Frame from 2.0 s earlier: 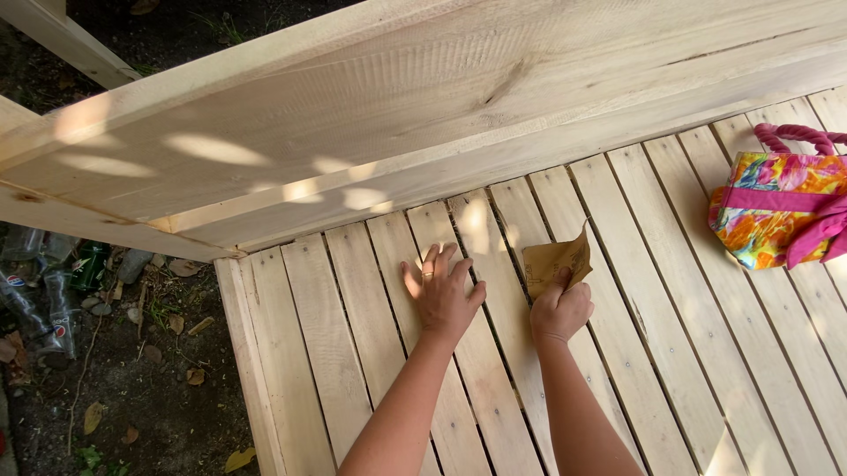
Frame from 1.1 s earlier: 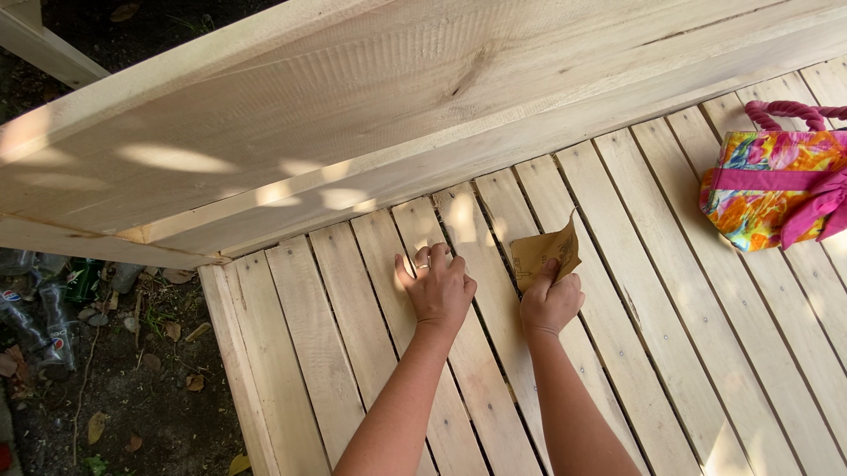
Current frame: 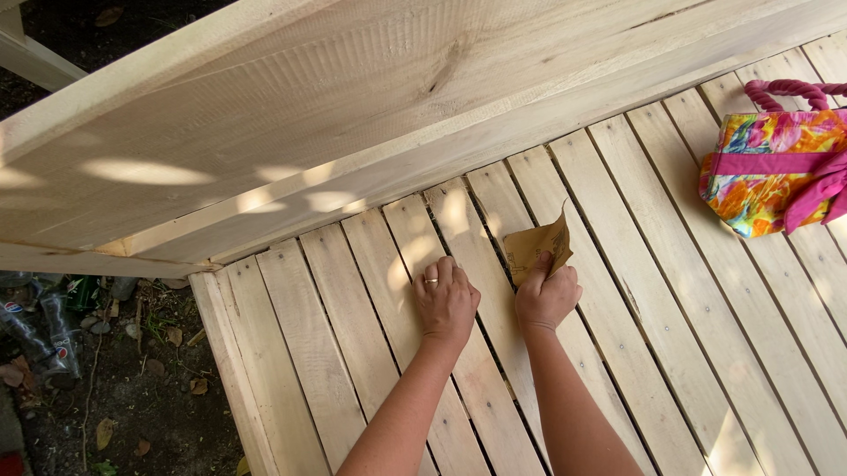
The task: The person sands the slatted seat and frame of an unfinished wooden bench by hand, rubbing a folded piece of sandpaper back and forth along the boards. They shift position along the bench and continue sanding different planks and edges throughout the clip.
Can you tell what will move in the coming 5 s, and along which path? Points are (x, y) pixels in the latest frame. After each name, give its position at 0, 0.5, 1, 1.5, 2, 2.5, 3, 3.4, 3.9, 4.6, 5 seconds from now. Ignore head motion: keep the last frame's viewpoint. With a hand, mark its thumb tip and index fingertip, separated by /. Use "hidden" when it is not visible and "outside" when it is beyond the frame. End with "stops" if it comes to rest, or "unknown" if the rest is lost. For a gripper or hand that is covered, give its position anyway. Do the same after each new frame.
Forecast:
left hand: (463, 283)/(454, 281) (465, 272)/(450, 248) (462, 278)/(451, 252) (430, 229)/(424, 211) (435, 227)/(435, 225) (458, 227)/(424, 200) (447, 222)/(428, 203) (427, 212)/(438, 215) (428, 211)/(437, 218) (418, 211)/(421, 215) (438, 229)/(443, 224)

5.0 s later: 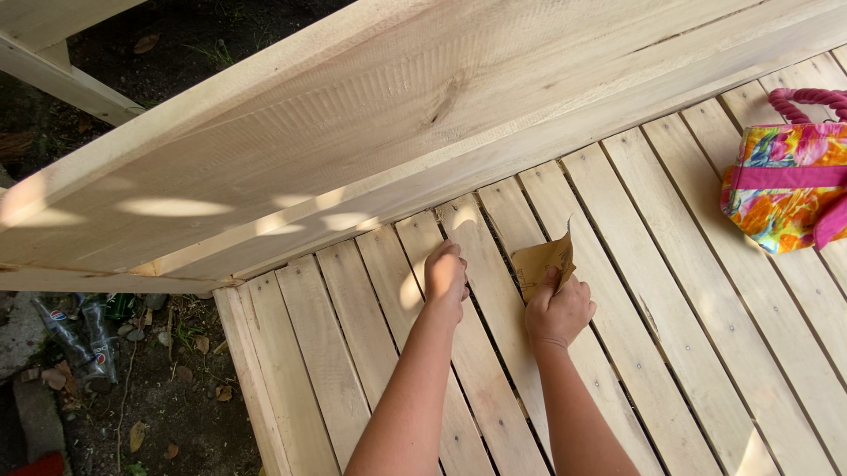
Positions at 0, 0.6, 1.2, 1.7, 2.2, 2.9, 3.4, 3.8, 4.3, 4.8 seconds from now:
folded sandpaper sheet: (544, 263) (540, 261) (535, 259) (531, 259) (526, 254) (522, 258) (520, 250) (507, 257) (486, 271) (354, 211)
left hand: (455, 250)/(460, 245) (455, 254)/(452, 236) (461, 250)/(447, 222) (439, 239)/(429, 235) (430, 236)/(427, 234) (423, 241)/(419, 232) (426, 232)/(427, 233) (408, 236)/(408, 239) (353, 294)/(345, 269) (316, 278)/(306, 249)
right hand: (553, 268)/(544, 283) (551, 266)/(543, 280) (543, 265)/(537, 278) (538, 266)/(531, 281) (534, 262)/(528, 273) (530, 266)/(525, 280) (530, 258)/(525, 271) (514, 265)/(510, 281) (480, 278)/(488, 292) (343, 232)/(365, 234)

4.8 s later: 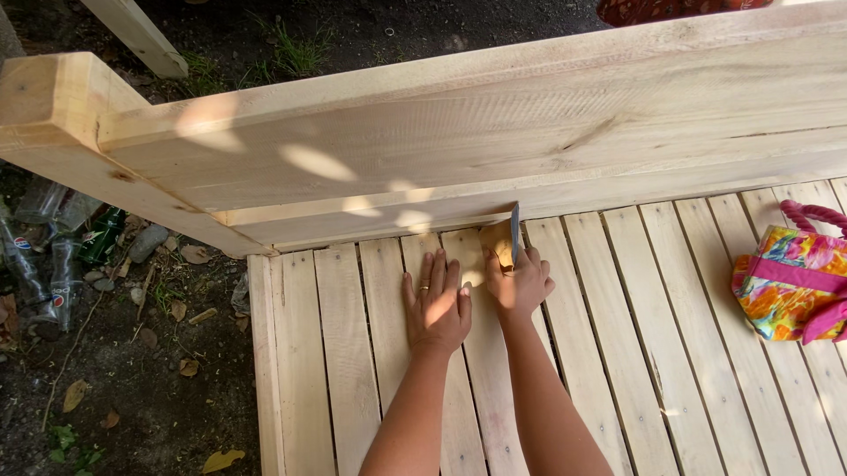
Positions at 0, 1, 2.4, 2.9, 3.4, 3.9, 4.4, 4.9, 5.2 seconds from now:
folded sandpaper sheet: (503, 239) (485, 222) (481, 222) (480, 264) (475, 248) (478, 236) (478, 248) (480, 239) (476, 236)
left hand: (462, 291)/(453, 263) (464, 270)/(452, 240) (458, 271)/(447, 242) (457, 272)/(445, 242) (452, 272)/(440, 242) (454, 276)/(442, 247) (453, 278)/(443, 248) (450, 285)/(445, 251) (446, 284)/(441, 250)
right hand: (490, 255)/(504, 261) (489, 251)/(494, 247) (479, 254)/(487, 243) (484, 267)/(490, 255) (477, 263)/(485, 253) (474, 254)/(483, 241) (478, 257)/(486, 251) stops

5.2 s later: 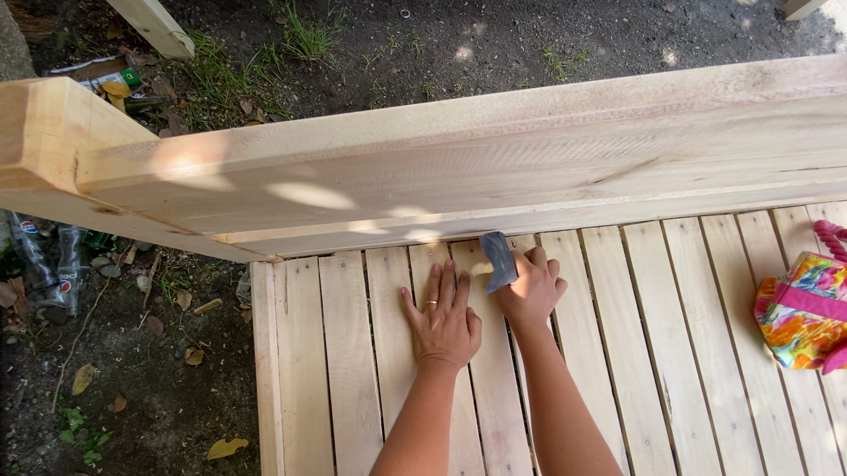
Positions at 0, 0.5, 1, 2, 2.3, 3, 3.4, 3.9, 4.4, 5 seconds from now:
folded sandpaper sheet: (498, 260) (503, 313) (501, 296) (514, 420) (506, 366) (483, 339) (477, 303) (484, 332) (480, 316) (476, 274)
left hand: (465, 310)/(462, 275) (468, 313)/(462, 278) (465, 313)/(459, 277) (456, 323)/(451, 287) (455, 325)/(449, 288) (452, 322)/(446, 284) (452, 320)/(445, 281) (450, 322)/(444, 285) (448, 321)/(441, 283) (445, 316)/(441, 281)
right hand: (499, 287)/(505, 277) (504, 307)/(509, 293) (505, 321)/(510, 307) (513, 419)/(521, 405) (506, 379)/(512, 367) (496, 358)/(503, 347) (491, 321)/(498, 312) (494, 345)/(502, 334) (489, 332)/(494, 322) (478, 294)/(488, 282)

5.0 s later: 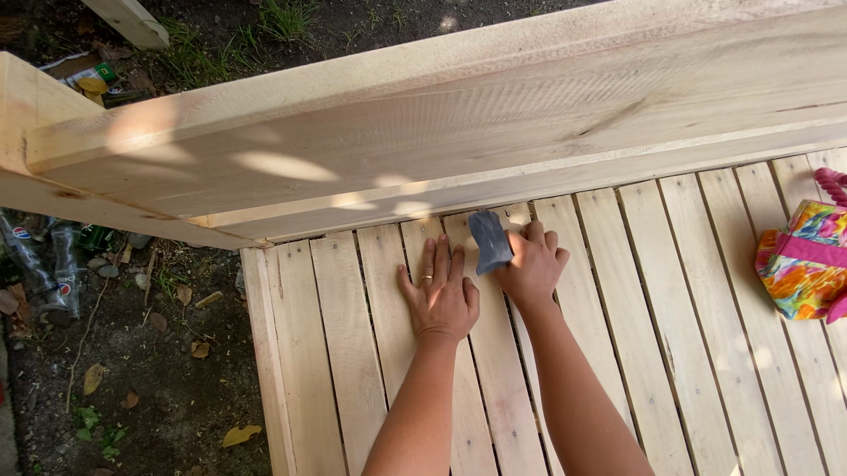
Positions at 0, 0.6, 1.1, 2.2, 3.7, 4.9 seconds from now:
folded sandpaper sheet: (490, 241) (494, 259) (532, 336) (604, 273) (609, 272) (592, 282)
left hand: (463, 282)/(457, 249) (464, 281)/(457, 248) (455, 300)/(447, 261) (504, 258)/(500, 251) (531, 280)/(526, 269) (507, 268)/(480, 252)
right hand: (493, 259)/(502, 247) (495, 255)/(504, 250) (553, 355)/(552, 344) (608, 293)/(608, 300) (615, 286)/(610, 294) (595, 300)/(600, 302)

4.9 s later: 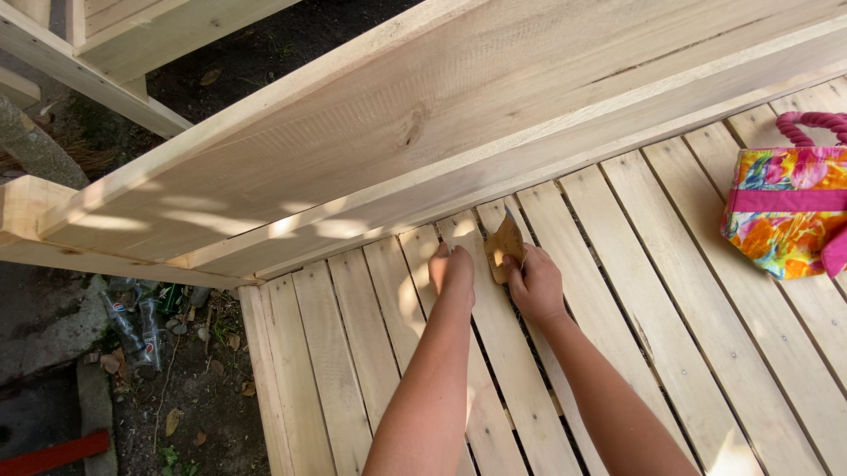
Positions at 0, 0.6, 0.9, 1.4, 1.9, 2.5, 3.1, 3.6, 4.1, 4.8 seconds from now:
folded sandpaper sheet: (504, 245) (504, 247) (503, 247) (502, 247) (512, 240) (513, 242) (582, 266) (596, 286) (588, 292) (625, 293)
left hand: (457, 250)/(443, 244) (452, 245)/(458, 252) (436, 245)/(445, 253) (450, 252)/(440, 257) (487, 277)/(479, 279) (442, 294)/(442, 293) (475, 335)/(455, 296) (477, 314)/(463, 271) (423, 288)/(385, 265) (523, 385)/(543, 344)
right hand: (508, 257)/(515, 259) (508, 258)/(517, 251) (508, 258)/(517, 256) (507, 258)/(516, 251) (515, 252)/(516, 253) (513, 252)/(515, 257) (572, 282)/(565, 281) (602, 301)/(583, 299) (594, 304)/(578, 302) (631, 310)/(610, 305)

